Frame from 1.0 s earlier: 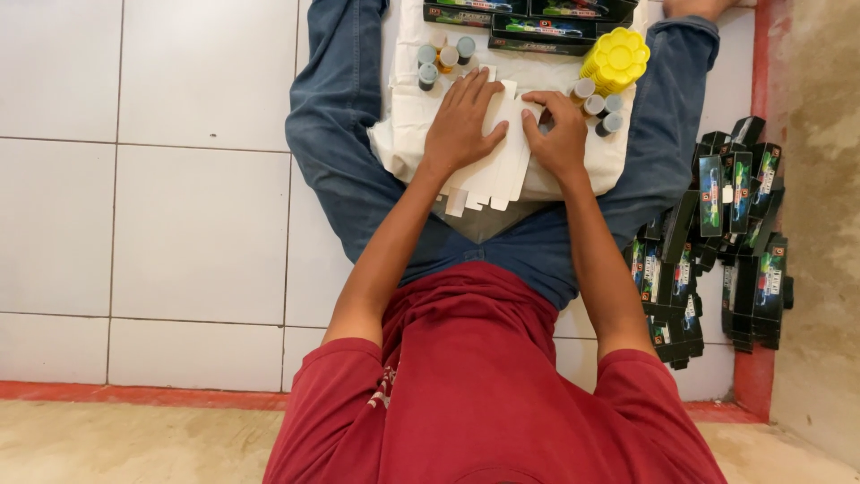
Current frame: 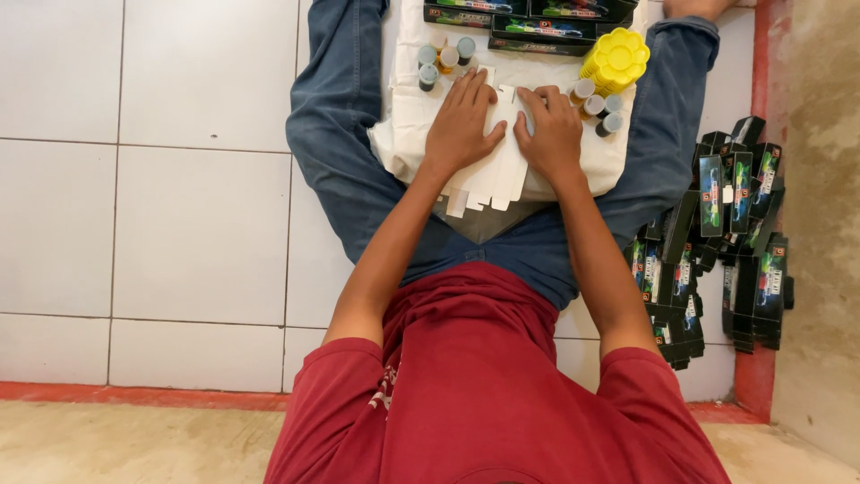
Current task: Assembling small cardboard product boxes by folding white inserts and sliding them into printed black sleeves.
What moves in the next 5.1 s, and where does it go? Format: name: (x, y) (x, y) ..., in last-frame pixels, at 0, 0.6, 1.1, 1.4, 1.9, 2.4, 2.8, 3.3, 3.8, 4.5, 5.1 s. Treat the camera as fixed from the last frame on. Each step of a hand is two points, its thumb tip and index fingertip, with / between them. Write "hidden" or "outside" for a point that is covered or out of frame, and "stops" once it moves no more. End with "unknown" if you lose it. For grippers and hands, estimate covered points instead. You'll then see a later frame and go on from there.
left hand: (502, 121)/(489, 103) (501, 124)/(488, 110) (489, 124)/(489, 83) (488, 129)/(490, 97) (493, 130)/(492, 101) (493, 129)/(489, 110) stops
right hand: (522, 116)/(521, 88) (515, 105)/(516, 85) (516, 107)/(517, 93) (517, 111)/(519, 97) (517, 113)/(511, 110) (517, 113)/(507, 113) (517, 111)/(509, 111) (516, 114)/(506, 110) (512, 111)/(503, 101) (512, 115)/(495, 101) (516, 109)/(506, 102)

